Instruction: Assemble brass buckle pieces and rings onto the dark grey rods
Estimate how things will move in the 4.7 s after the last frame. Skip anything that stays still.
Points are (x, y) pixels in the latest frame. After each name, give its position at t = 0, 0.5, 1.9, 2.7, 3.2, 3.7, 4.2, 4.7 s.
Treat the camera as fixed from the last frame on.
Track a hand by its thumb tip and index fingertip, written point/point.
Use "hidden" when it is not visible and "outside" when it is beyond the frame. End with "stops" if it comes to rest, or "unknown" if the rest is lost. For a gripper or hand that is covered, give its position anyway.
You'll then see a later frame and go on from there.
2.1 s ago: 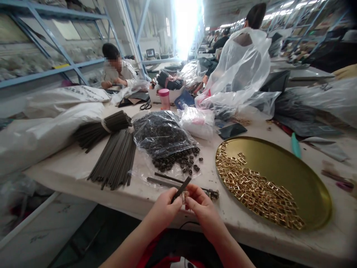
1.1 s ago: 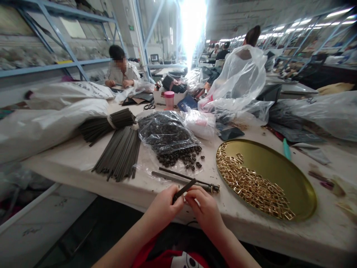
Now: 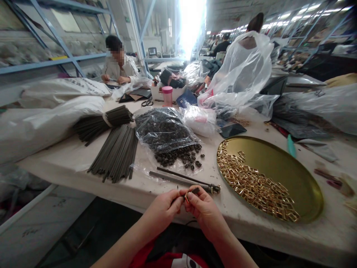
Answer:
dark grey strap rod: (190, 194) (191, 199) (191, 200) (186, 217) (180, 216) (185, 213) (179, 217) (174, 222)
brass buckle: (187, 198) (184, 203) (184, 206) (179, 221) (181, 216) (185, 213) (183, 215) (179, 218)
left hand: (183, 200)/(187, 207) (184, 208)/(182, 214) (185, 213)/(185, 214) (179, 221)/(177, 227) (181, 218)/(180, 223) (183, 215)/(182, 221) (184, 220)/(184, 229) (181, 227)/(185, 223)
right hand: (190, 193)/(191, 191) (187, 201)/(186, 206) (188, 201)/(188, 205) (195, 219)/(181, 216) (183, 219)/(184, 224) (187, 213)/(189, 212) (187, 214)/(188, 217) (188, 227)/(177, 220)

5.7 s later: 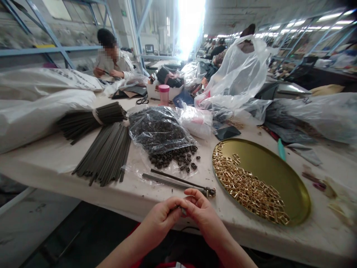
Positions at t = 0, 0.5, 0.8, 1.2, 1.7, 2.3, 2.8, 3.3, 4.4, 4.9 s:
dark grey strap rod: (178, 208) (177, 195) (177, 195) (181, 199) (173, 203) (171, 197) (171, 211) (174, 224) (178, 229) (180, 236)
small dark ring: hidden hidden (197, 157) (186, 199) (176, 202) (172, 196) (174, 206) (175, 224) (177, 229) (180, 237)
left hand: (185, 211)/(190, 214) (178, 195)/(178, 199) (180, 195)/(179, 200) (183, 201)/(183, 204) (174, 203)/(178, 205) (170, 199)/(175, 188) (177, 213)/(179, 194) (170, 231)/(172, 194) (173, 232)/(179, 211) (178, 239)/(183, 214)
right hand: (184, 201)/(185, 195) (199, 160)/(195, 158) (198, 161)/(196, 160) (186, 205)/(192, 200) (179, 203)/(180, 202) (175, 199)/(175, 197) (180, 208)/(177, 198) (175, 231)/(171, 222) (183, 227)/(182, 227) (184, 232)/(185, 233)

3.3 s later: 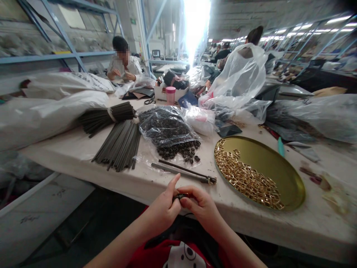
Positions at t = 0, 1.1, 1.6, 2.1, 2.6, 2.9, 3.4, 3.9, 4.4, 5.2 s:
dark grey strap rod: (180, 196) (183, 203) (185, 206) (186, 213) (187, 208) (186, 212) (187, 220) (187, 217) (188, 221) (181, 208)
brass buckle: hidden hidden hidden hidden hidden hidden hidden hidden (197, 222) (188, 211)
small dark ring: (181, 196) (182, 203) (185, 206) (187, 207) (189, 208) (189, 213) (189, 221) (191, 221) (192, 221) (184, 209)
left hand: (177, 200)/(178, 175) (179, 203)/(184, 190) (184, 206)/(188, 191) (182, 215)/(180, 227) (181, 210)/(179, 221) (184, 214)/(182, 228) (183, 222)/(181, 237) (184, 219)/(182, 230) (185, 223)/(186, 231) (177, 212)/(175, 218)
right hand: (181, 200)/(178, 194) (187, 201)/(186, 202) (188, 204)/(189, 205) (189, 214)/(188, 212) (197, 201)/(187, 205) (193, 215)/(183, 209) (196, 222)/(185, 216) (194, 219)/(184, 210) (200, 223)/(191, 214) (188, 208)/(189, 206)

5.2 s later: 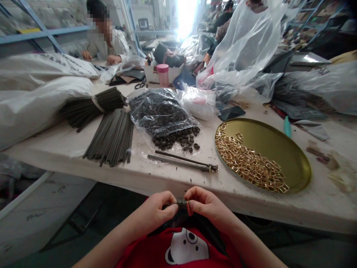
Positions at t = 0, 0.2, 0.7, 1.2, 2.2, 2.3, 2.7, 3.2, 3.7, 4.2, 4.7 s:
dark grey strap rod: (180, 203) (181, 205) (186, 208) (188, 223) (183, 205) (185, 198) (189, 165) (184, 164) hidden hidden hidden
brass buckle: (187, 205) (188, 204) (193, 207) (201, 222) hidden hidden hidden hidden hidden hidden hidden
dark grey strap rod: hidden hidden hidden hidden hidden hidden hidden hidden (144, 156) (171, 184) (167, 172)
left hand: (175, 208)/(174, 213) (176, 207)/(176, 213) (185, 211)/(181, 217) (185, 229)/(180, 231) (179, 207)/(180, 215) (182, 196)/(181, 202) (185, 166)/(186, 163) (120, 143)/(118, 142) (139, 162)/(138, 164) (179, 180)/(183, 178) (170, 171)/(176, 166)
right hand: (188, 204)/(188, 201) (188, 203)/(188, 202) (194, 203)/(193, 205) (194, 226)/(189, 224) (184, 208)/(182, 209) (188, 200)/(186, 199) (202, 171)/(198, 162) (197, 172)/(199, 157) (205, 170)/(204, 156) (192, 152)/(190, 154) (190, 148)/(191, 150)

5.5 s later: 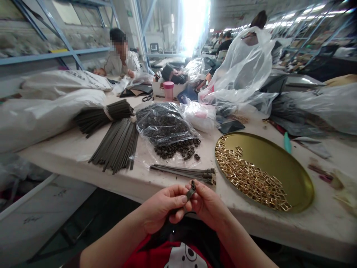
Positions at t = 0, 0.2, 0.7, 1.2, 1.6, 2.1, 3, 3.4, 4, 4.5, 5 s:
dark grey strap rod: (188, 197) (186, 206) (158, 192) (188, 191) (189, 190) (184, 193) (185, 203) (185, 203) (183, 196) (183, 199) (181, 204)
small dark ring: (193, 184) (200, 190) (208, 195) (195, 194) (196, 184) (186, 189) (189, 200) (192, 197) (188, 192) (187, 194) (183, 202)
left hand: (191, 198)/(190, 200) (189, 208)/(185, 210) (120, 176)/(115, 182) (181, 194)/(184, 191) (188, 195)/(188, 197) (186, 195)/(182, 197) (180, 204)/(176, 212) (179, 208)/(177, 217) (180, 197)/(182, 199) (179, 208)/(181, 205) (182, 209)/(180, 209)
right hand: (194, 181)/(191, 188) (201, 188)/(198, 192) (210, 194)/(208, 198) (196, 191)/(193, 190) (194, 184)/(195, 191) (187, 188)/(187, 195) (189, 207)/(184, 197) (190, 199)/(189, 196) (189, 191)/(189, 200) (187, 192)/(189, 203) (185, 201)/(185, 203)

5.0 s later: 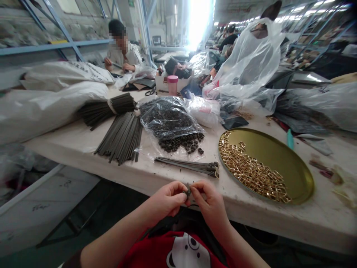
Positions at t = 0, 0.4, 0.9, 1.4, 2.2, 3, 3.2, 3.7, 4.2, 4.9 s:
dark grey strap rod: (187, 192) (185, 197) (186, 193) (187, 177) (193, 189) (187, 166) (187, 166) (191, 173) (186, 170) (181, 162)
small dark ring: (189, 191) (187, 196) (187, 192) (183, 182) (191, 190) hidden hidden hidden hidden hidden
brass buckle: hidden hidden hidden hidden hidden hidden hidden hidden (190, 182) (187, 172)
left hand: (189, 196)/(187, 196) (187, 200)/(188, 202) (188, 196)/(188, 199) (184, 184)/(185, 187) (189, 193)/(191, 200) (185, 169)/(185, 177) (186, 170)/(185, 176) (188, 179)/(188, 186) (190, 177)/(186, 181) (185, 169)/(184, 177)
right hand: (191, 189)/(191, 191) (190, 196)/(184, 198) (191, 192)/(184, 196) (197, 186)/(199, 197) (198, 190)/(198, 193) (221, 146)/(223, 147) (225, 143)/(224, 146) (222, 143)/(225, 146) (195, 182)/(192, 184) (189, 173)/(186, 175)

